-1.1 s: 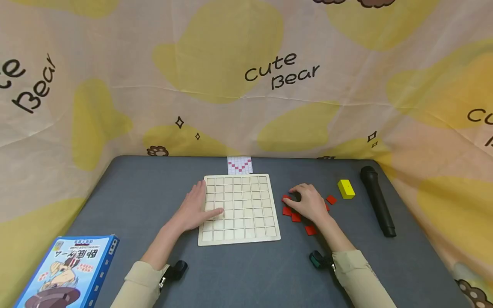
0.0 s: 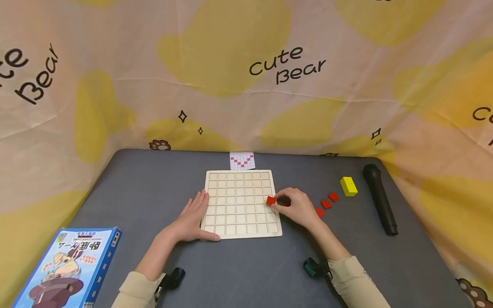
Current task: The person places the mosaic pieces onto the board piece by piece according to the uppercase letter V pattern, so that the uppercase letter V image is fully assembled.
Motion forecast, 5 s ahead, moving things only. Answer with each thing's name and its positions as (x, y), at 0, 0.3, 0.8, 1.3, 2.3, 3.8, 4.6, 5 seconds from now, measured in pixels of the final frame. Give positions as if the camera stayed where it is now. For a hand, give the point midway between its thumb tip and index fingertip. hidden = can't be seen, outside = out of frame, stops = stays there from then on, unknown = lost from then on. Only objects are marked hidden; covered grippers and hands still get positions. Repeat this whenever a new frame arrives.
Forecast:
red square mosaic tile: (271, 201) (253, 210) (241, 219) stops
red square mosaic tile: (289, 207) (289, 207) (289, 207) (289, 207) (289, 207) (251, 206) (232, 209) (231, 210)
right hand: (271, 203) (253, 212) (242, 221) (242, 220) (289, 209) (251, 208) (232, 210) (231, 210)

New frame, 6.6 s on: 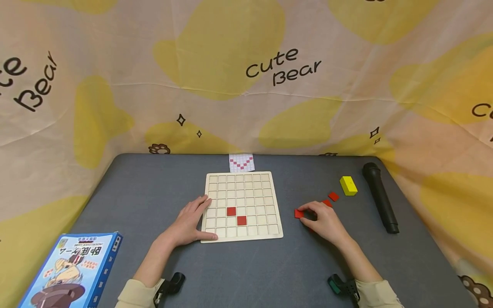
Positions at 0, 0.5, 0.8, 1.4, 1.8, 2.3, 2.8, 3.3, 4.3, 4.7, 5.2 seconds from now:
red square mosaic tile: (299, 214) (293, 211) (283, 209) (259, 206) (243, 205) (227, 203) (222, 203) stops
right hand: (297, 215) (291, 213) (281, 211) (256, 208) (240, 206) (224, 203) (220, 203) (238, 205) (312, 224) (308, 228) (310, 228)

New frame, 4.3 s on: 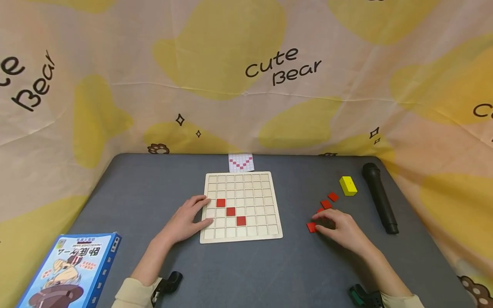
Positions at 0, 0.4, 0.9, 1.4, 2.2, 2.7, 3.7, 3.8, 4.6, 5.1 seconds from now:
red square mosaic tile: (312, 227) (312, 226) (311, 226) (306, 222) (261, 207) (236, 201) (213, 195) stops
right hand: (311, 225) (307, 229) (309, 228) (304, 224) (260, 208) (234, 203) (211, 193) (210, 193) (221, 192) (272, 194)

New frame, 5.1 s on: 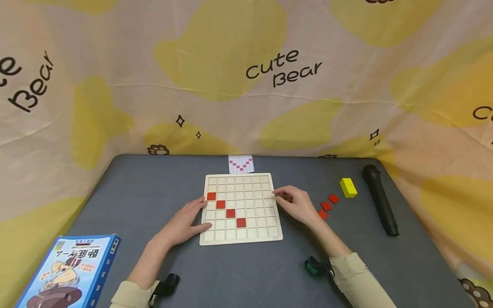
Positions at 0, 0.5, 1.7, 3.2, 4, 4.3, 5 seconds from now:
red square mosaic tile: (323, 215) (323, 215) (318, 215) (253, 212) stops
right hand: (272, 196) (318, 208) (317, 219) (253, 215) (258, 212) (280, 210) (326, 208)

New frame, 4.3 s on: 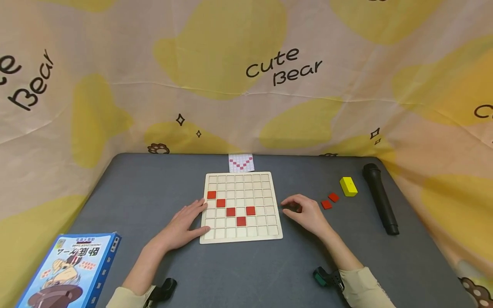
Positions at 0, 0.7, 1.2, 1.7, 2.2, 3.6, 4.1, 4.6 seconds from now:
red square mosaic tile: (327, 204) (327, 205) (323, 204) (309, 201) (287, 200) (259, 201) stops
right hand: (280, 209) (326, 206) (323, 206) (309, 203) (284, 201) (262, 200) (290, 194) (322, 196)

